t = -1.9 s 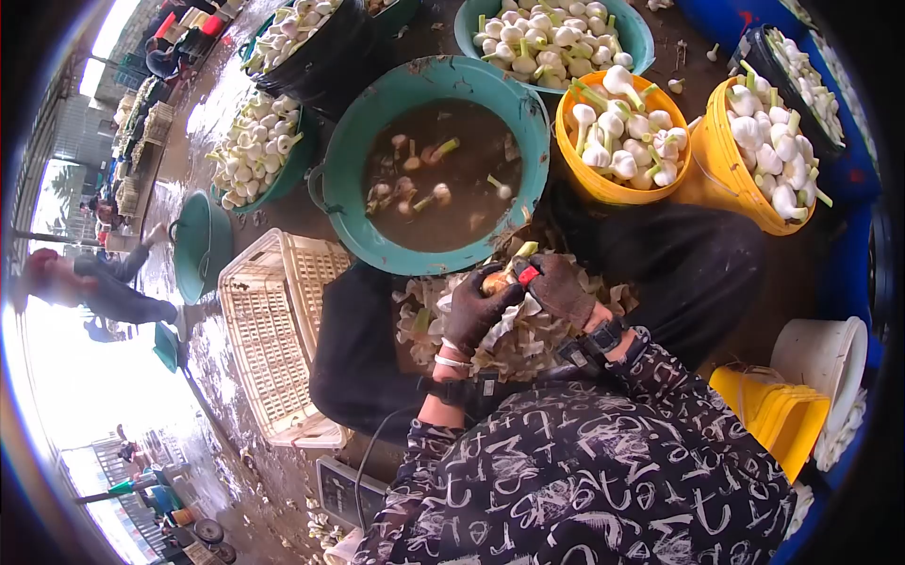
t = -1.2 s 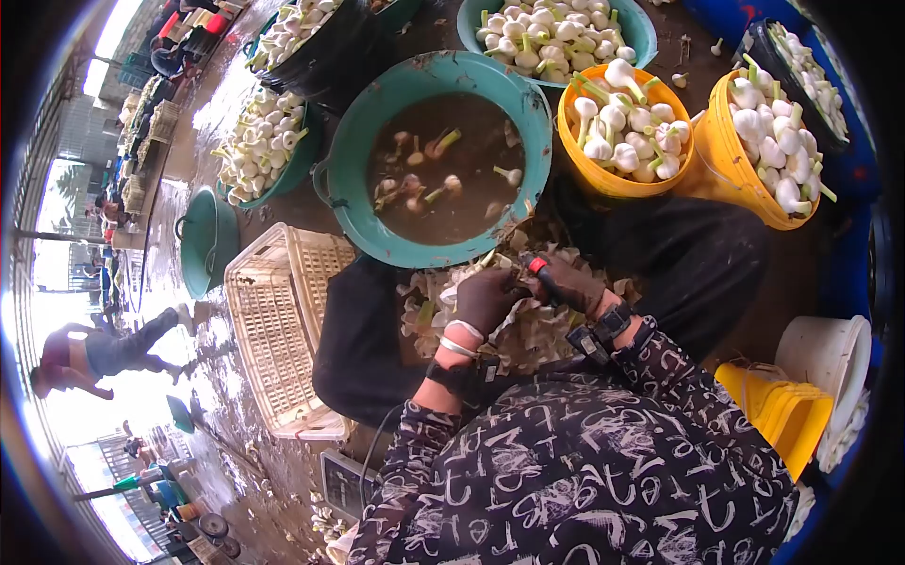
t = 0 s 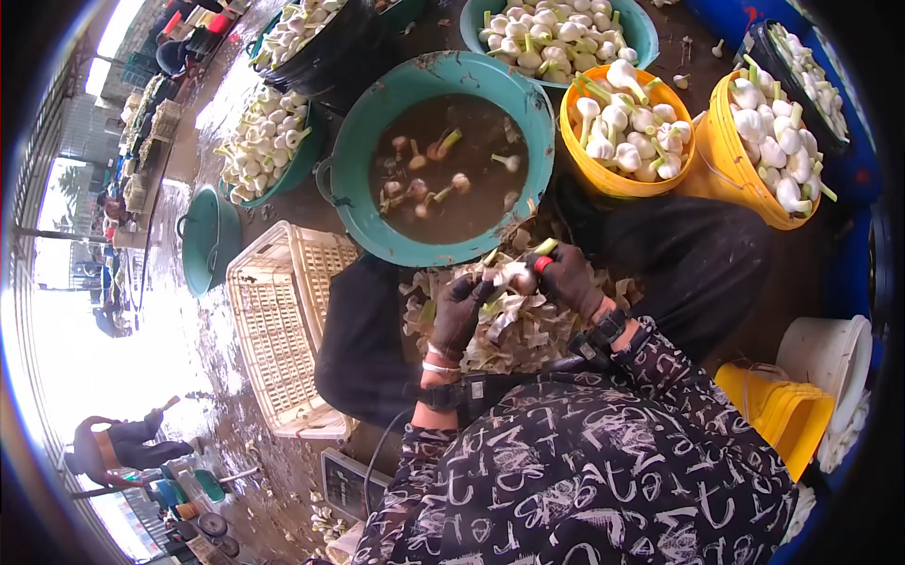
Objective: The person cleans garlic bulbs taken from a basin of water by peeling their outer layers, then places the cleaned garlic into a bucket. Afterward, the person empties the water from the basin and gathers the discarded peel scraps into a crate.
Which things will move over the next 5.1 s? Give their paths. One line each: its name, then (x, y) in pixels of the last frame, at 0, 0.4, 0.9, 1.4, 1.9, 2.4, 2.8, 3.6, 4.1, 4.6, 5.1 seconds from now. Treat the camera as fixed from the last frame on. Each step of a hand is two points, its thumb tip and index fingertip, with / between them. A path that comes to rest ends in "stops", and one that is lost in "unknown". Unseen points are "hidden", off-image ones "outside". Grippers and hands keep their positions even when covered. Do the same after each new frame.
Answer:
small knife with red and black handle: (543, 264) (574, 231) (558, 247) (555, 252) (551, 257) (547, 261) (540, 258) (553, 262) (555, 262) (557, 261) (541, 280)
garlic bulb: (522, 280) (550, 245) (535, 260) (530, 266) (588, 39) hidden hidden hidden hidden hidden hidden
garlic bulb: hidden hidden hidden hidden hidden hidden (475, 207) (519, 276) (523, 277) stops
left hand: (490, 282)/(492, 275) (454, 320)/(456, 307) (507, 282)/(509, 277) (509, 262)/(491, 256) (496, 216)/(476, 210) (477, 189)/(456, 166) (489, 207)/(479, 215) (554, 298)/(552, 275) (560, 304)/(559, 282) (565, 310)/(560, 282) (558, 309)/(545, 285)
right hand: (525, 264)/(529, 259) (563, 225)/(553, 236) (543, 262)/(530, 249) (544, 256)/(546, 262) (650, 102)/(621, 101) (542, 253)/(538, 257) (533, 255)/(531, 257) (551, 257)/(558, 256) (546, 280)/(554, 263) (547, 262)/(548, 270) (536, 281)/(545, 284)

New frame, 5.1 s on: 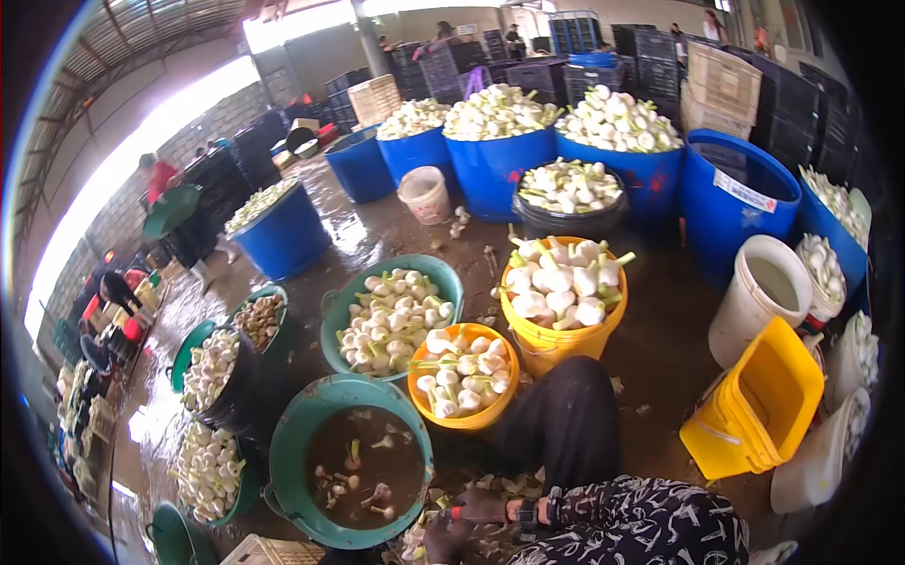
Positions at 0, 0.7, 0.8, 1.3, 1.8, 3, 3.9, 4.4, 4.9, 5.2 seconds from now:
small knife with red and black handle: (455, 511) (458, 497) (457, 497) (458, 520) (458, 493) (460, 475) (455, 429) (439, 502) (448, 492) (448, 502)
garlic bulb: (442, 516) (440, 519) (438, 517) (433, 520) (449, 516) (441, 495) (396, 425) hidden hidden hidden
garlic bulb: hidden hidden hidden hidden hidden (386, 493) (384, 479) (420, 519) (433, 511) (437, 518)
left hand: (471, 521)/(453, 513) (452, 520)/(436, 515) (452, 519)/(436, 515) (435, 528)/(433, 528) (413, 540)/(418, 536) (427, 529)/(421, 536) (392, 487)/(393, 476) (438, 530)/(417, 509) (434, 519)/(405, 506) (437, 527)/(432, 520)
right hand: (450, 514)/(462, 512) (447, 509)/(447, 521) (449, 513)/(447, 517) (443, 518)/(426, 512) (446, 499)/(447, 508) (452, 472)/(444, 484) (436, 425)/(418, 440) (427, 502)/(433, 504) (435, 493)/(430, 509) (441, 513)/(436, 508)

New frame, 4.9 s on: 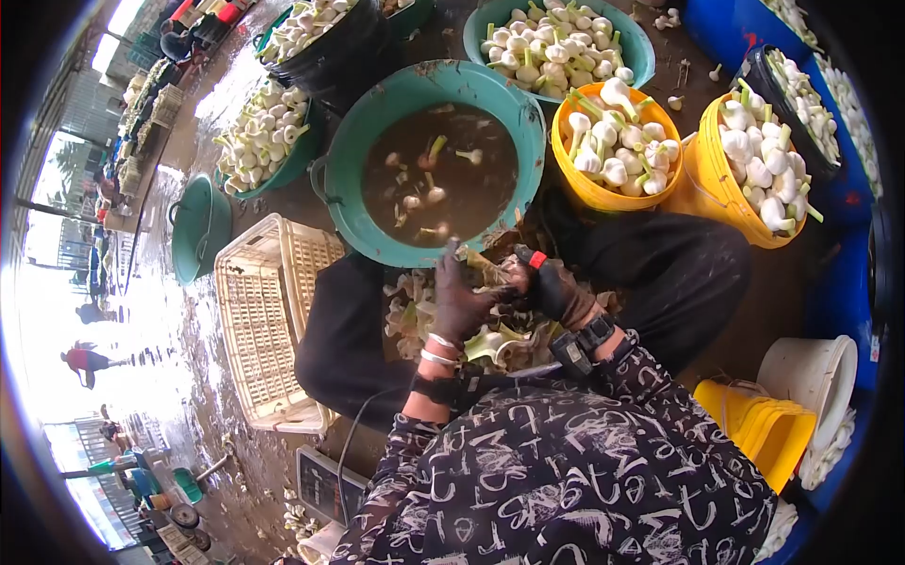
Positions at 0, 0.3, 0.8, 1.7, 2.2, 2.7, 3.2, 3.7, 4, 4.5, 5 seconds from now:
small knife with red and black handle: (536, 260) (527, 272) (534, 284) (531, 265) (575, 240) (538, 269) (556, 205) (515, 248) (537, 260) (520, 284) (513, 298)
garlic bulb: (512, 275) (508, 285) (496, 272) (507, 273) (548, 244) (509, 288) (573, 12) hidden hidden hidden hidden
garlic bulb: (440, 229) (440, 229) (440, 229) (440, 229) (440, 229) (440, 229) (466, 207) (486, 231) (499, 260) (490, 283) (486, 277)
left hand: (506, 286)/(483, 250) (495, 293)/(495, 281) (484, 290)/(489, 277) (503, 285)/(502, 267) (478, 343)/(469, 340) (466, 247)/(449, 244) (483, 223)/(465, 217) (509, 261)/(496, 240) (517, 278)/(504, 256) (498, 288)/(498, 281) (486, 291)/(484, 280)
right hand: (522, 252)/(502, 267) (513, 281)/(508, 269) (519, 278)/(503, 259) (521, 254)/(518, 257) (562, 230)/(548, 235) (526, 269)/(524, 264) (558, 181)/(528, 196) (507, 236)/(504, 239) (527, 247)/(508, 260) (509, 287)/(506, 277) (502, 289)/(495, 268)

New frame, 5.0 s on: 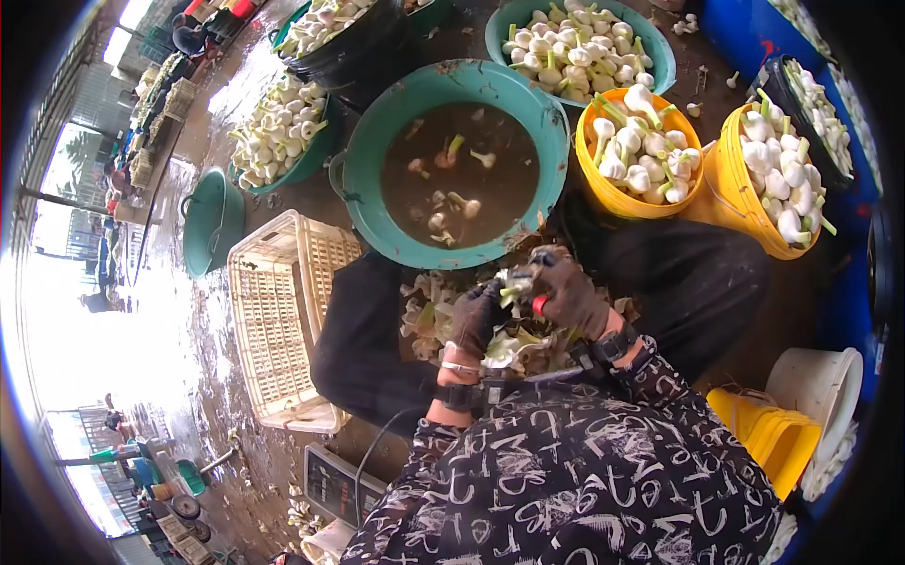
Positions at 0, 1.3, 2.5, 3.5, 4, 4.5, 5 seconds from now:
small knife with red and black handle: (539, 304) (583, 232) (548, 269) (520, 316) (562, 259) (582, 231) (561, 227)
garlic bulb: (470, 208) (472, 210) (532, 282) (503, 296) (535, 269) (548, 246) (655, 83)
garlic bulb: (437, 222) (437, 222) (437, 222) (437, 222) (437, 222) (437, 222) (481, 224)
left hand: (509, 295)/(507, 284) (482, 206)/(469, 215) (518, 285)/(502, 259) (499, 309)/(497, 288) (501, 293)/(504, 294) (463, 270)/(451, 251) (488, 237)/(483, 223)
right hand: (528, 294)/(522, 272) (578, 209)/(548, 224) (540, 262)/(524, 278) (510, 309)/(507, 288) (550, 258)/(539, 265) (573, 224)/(554, 223) (559, 218)/(543, 222)

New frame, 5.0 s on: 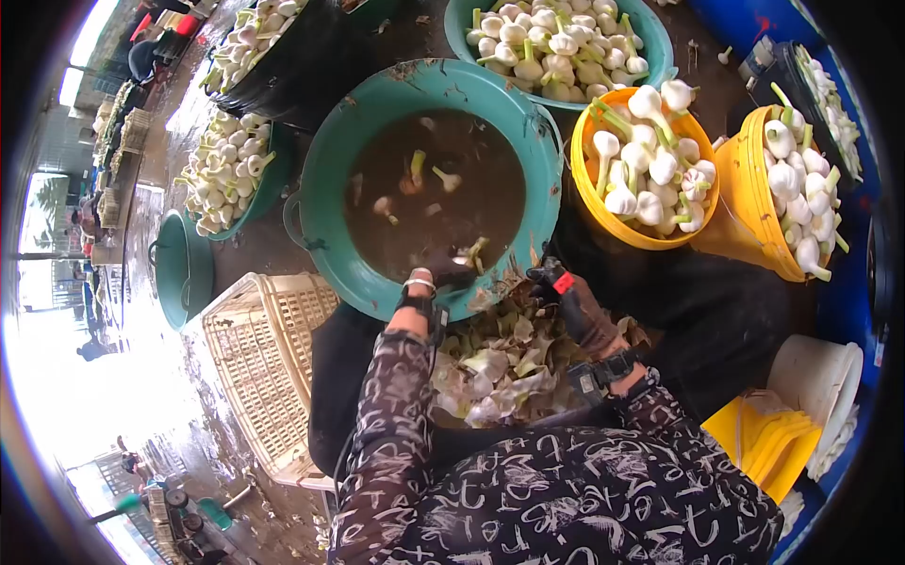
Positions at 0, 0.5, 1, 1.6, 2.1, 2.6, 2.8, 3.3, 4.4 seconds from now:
small knife with red and black handle: (563, 282) (536, 322) (549, 323) (547, 375) (576, 299) (677, 275) (608, 276) (558, 282) (556, 358)
garlic bulb: (464, 260) (507, 327) (526, 343) (511, 352) (548, 319) (635, 211) hidden hidden hidden
small garlic bulb: (450, 181) (450, 181) (450, 181) (450, 181) (450, 181) (450, 181) (450, 181) (503, 239) (528, 353)
left hand: (474, 274)/(466, 253) (526, 342)/(507, 311) (521, 351)/(504, 327) (493, 364)/(482, 344) (478, 395)/(482, 379) (467, 286)/(457, 285) (456, 194)/(448, 205) (513, 250)/(505, 231) (510, 347)/(509, 332)
right hand: (560, 274)/(540, 274) (525, 313)/(525, 312) (537, 323)/(529, 340) (526, 376)/(510, 333) (564, 288)/(553, 304) (667, 239)/(623, 245) (604, 255)/(560, 264) (549, 266)/(542, 264) (535, 360)/(519, 344)

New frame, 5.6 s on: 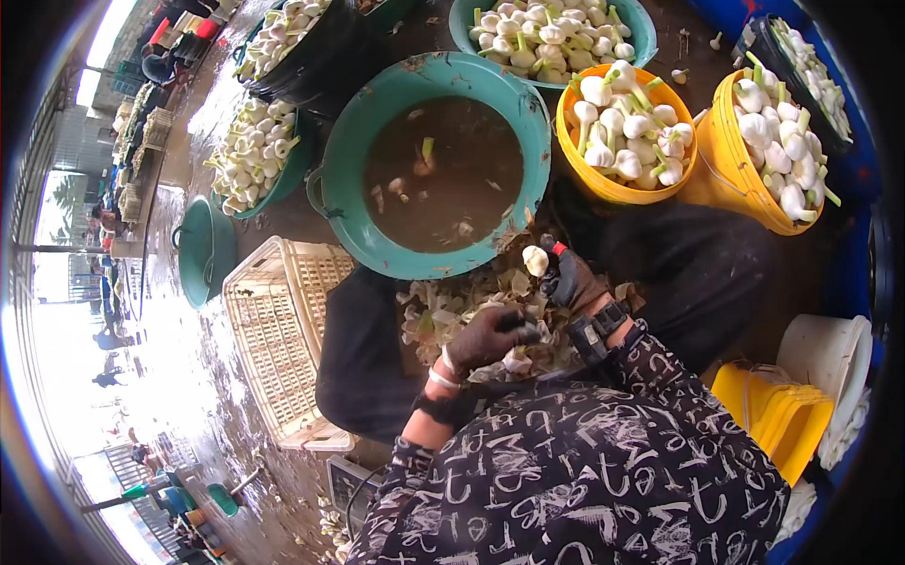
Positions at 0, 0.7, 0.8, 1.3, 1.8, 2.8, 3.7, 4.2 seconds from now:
small knife with red and black handle: (557, 249) (541, 262) (549, 251) (547, 255) (550, 250) (542, 238) (535, 264) (524, 300)
small garlic bulb: (536, 260) (523, 278) (530, 263) (524, 254) (524, 255) hidden hidden hidden
reddish garlic bulb with thick green stem: (424, 165) (424, 165) (424, 165) (424, 165) (424, 165) (499, 226) (510, 266) (492, 273)
left hand: (534, 331)/(534, 326) (523, 311)/(520, 304) (529, 341)/(523, 334) (524, 267)/(513, 267) (476, 272)/(466, 276) (502, 234)/(492, 217) (507, 276)/(494, 248) (474, 272)/(474, 262)
right hand: (538, 244)/(526, 252) (523, 273)/(518, 272) (535, 263)/(524, 254) (540, 240)/(533, 257) (539, 243)/(522, 249) (535, 224)/(532, 233) (523, 264)/(517, 260) (510, 298)/(500, 256)

